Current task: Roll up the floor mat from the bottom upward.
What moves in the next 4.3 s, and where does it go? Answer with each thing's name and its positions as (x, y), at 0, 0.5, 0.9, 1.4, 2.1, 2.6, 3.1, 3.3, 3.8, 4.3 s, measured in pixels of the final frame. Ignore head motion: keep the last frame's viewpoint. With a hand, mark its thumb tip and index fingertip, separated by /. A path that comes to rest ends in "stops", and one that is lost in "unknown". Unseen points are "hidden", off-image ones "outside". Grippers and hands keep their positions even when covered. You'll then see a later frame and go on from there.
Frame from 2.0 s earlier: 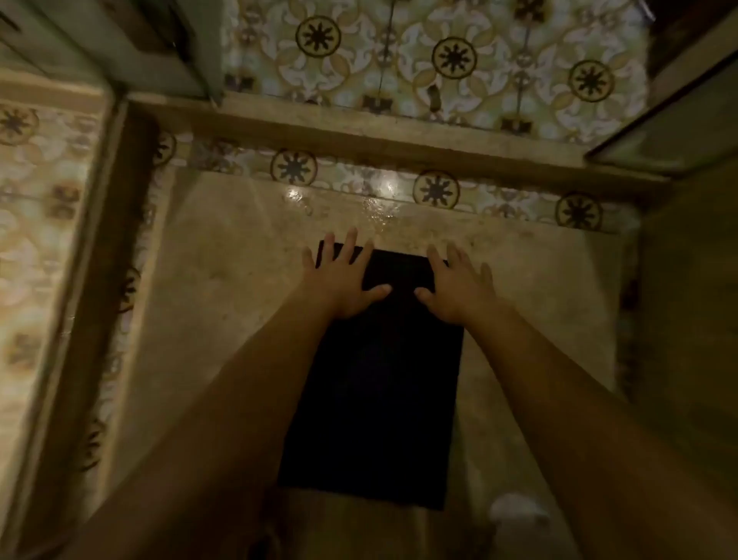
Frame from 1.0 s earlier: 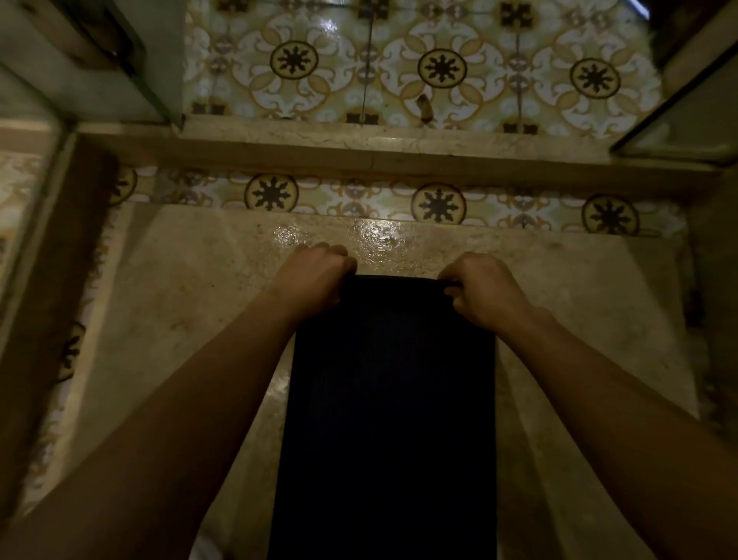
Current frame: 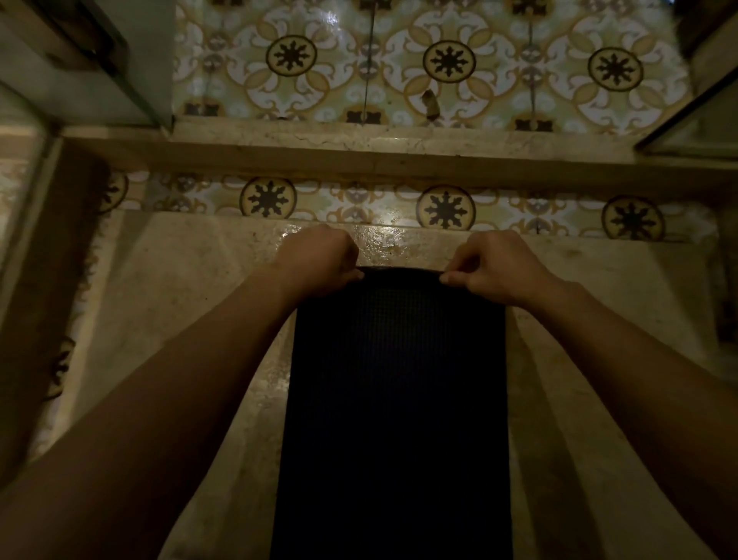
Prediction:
black rubber floor mat: (397, 418) (396, 431) (395, 431) (392, 440) (395, 446) (398, 447) (397, 437) (397, 445) (397, 460) (397, 462)
left hand: (364, 271)/(346, 269) (350, 300)/(340, 285) (347, 286)/(350, 272) (345, 304)/(349, 289) (344, 320)/(354, 295) (344, 320)/(353, 305) (344, 311)/(356, 295) (339, 317)/(346, 312) (340, 324)/(350, 320) (338, 338)/(354, 331)
right hand: (443, 278)/(448, 275) (444, 293)/(442, 275) (448, 299)/(451, 282) (462, 320)/(449, 299) (472, 325)/(452, 309) (467, 331)/(454, 317) (460, 331)/(449, 312) (461, 326)/(449, 312) (465, 340)/(457, 325) (456, 354)/(443, 324)

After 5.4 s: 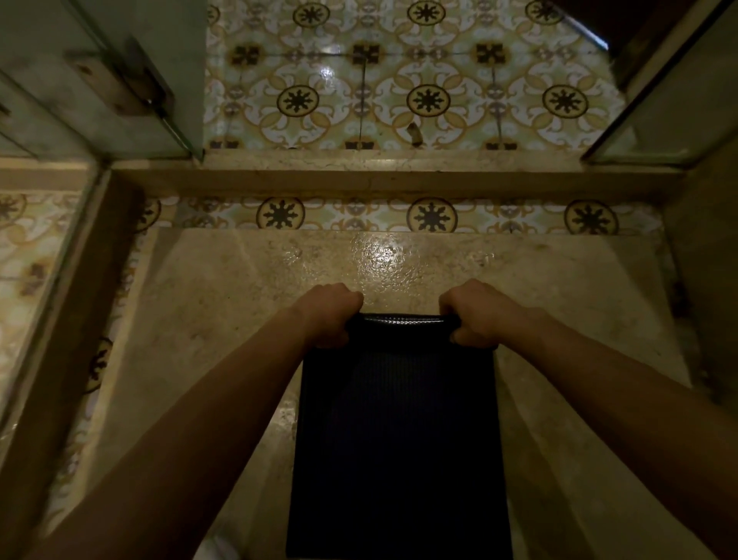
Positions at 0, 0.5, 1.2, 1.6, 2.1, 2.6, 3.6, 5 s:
black rubber floor mat: (399, 431) (401, 400) (402, 377) (402, 380) (401, 386) (402, 390) (403, 401) (405, 413)
left hand: (345, 328)/(351, 308) (347, 301)/(353, 286) (350, 288)/(356, 277) (345, 292)/(353, 286) (351, 302)/(359, 288) (349, 311)/(356, 301) (350, 329)/(358, 312) (356, 364)/(360, 344)
right hand: (454, 335)/(445, 319) (455, 307)/(449, 299) (458, 290)/(453, 280) (461, 299)/(458, 296) (456, 310)/(455, 293) (454, 317)/(447, 293) (464, 346)/(456, 320) (455, 367)/(444, 328)

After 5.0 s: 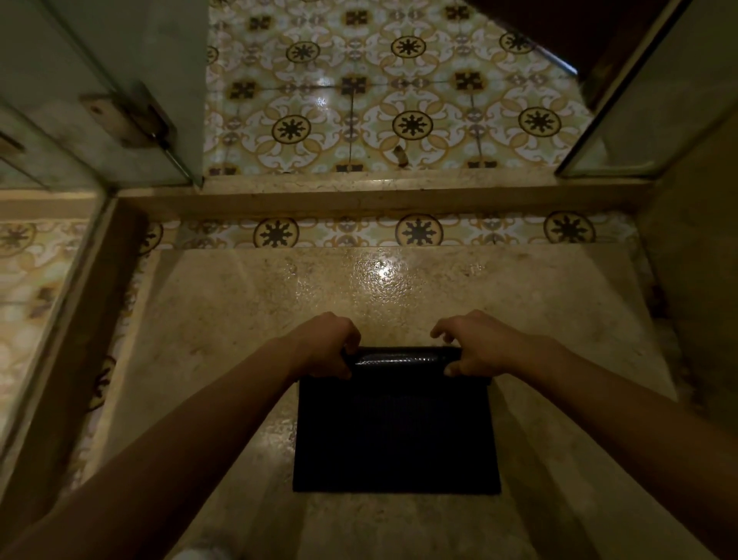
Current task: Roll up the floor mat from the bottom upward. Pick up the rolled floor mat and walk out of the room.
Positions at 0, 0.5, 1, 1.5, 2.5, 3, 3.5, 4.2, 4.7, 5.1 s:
black rubber floor mat: (397, 418) (397, 425) (396, 425) (398, 357) (397, 365) (398, 371) (398, 373) (400, 393) (401, 413) (381, 367)
left hand: (349, 372)/(352, 353) (340, 396)/(347, 368) (346, 385)/(350, 359) (354, 335)/(364, 300) (343, 342)/(353, 327) (337, 352)/(349, 339) (334, 366)/(345, 348) (346, 407)/(346, 368) (353, 442)/(353, 387) (303, 409)/(326, 370)
right hand: (443, 372)/(432, 336) (444, 403)/(439, 360) (449, 393)/(444, 366) (452, 338)/(444, 313) (459, 350)/(446, 321) (459, 362)/(444, 334) (456, 363)/(448, 342) (459, 428)/(444, 364) (471, 443)/(452, 399) (474, 393)/(447, 335)

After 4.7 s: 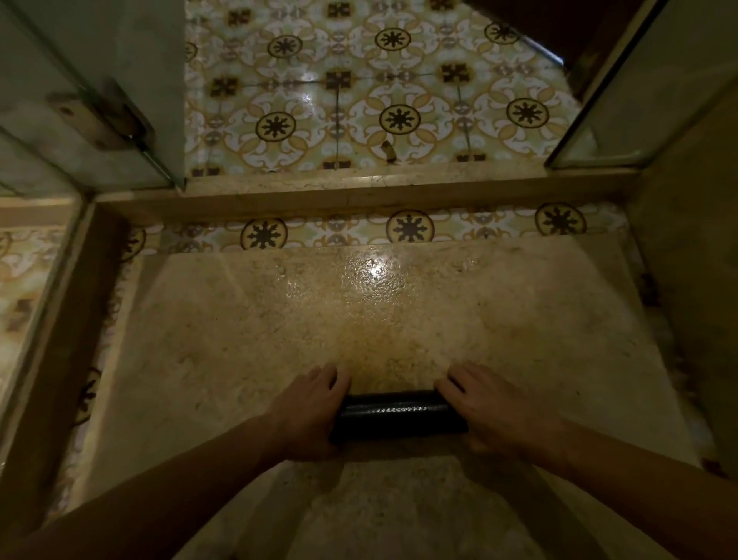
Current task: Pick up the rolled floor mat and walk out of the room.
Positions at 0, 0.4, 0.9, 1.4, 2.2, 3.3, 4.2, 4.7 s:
black rubber floor mat: (398, 415) (376, 370) hidden hidden hidden outside outside outside
left hand: (350, 446)/(348, 390) (296, 416)/(319, 375) unknown
right hand: (469, 442)/(448, 398) (471, 393)/(442, 334) unknown

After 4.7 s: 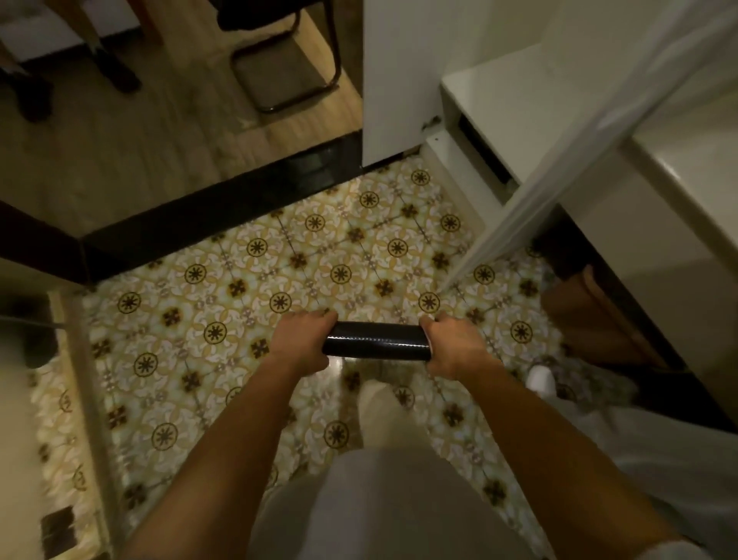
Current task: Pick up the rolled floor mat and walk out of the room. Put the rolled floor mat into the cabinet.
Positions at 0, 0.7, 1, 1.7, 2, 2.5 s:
black rubber floor mat: (377, 342) (399, 142) (435, 71) (534, 18) (561, 34) (569, 52)
left hand: (323, 356)/(330, 329) (358, 152)/(365, 130) (399, 59)/(406, 56) outside/(491, 3) outside/(524, 20) (556, 24)/(551, 35)
right hand: (428, 363)/(424, 327) (440, 160)/(440, 143) (469, 94)/(470, 94) (577, 29)/(569, 47) (593, 56)/(588, 62) (595, 67)/(591, 78)

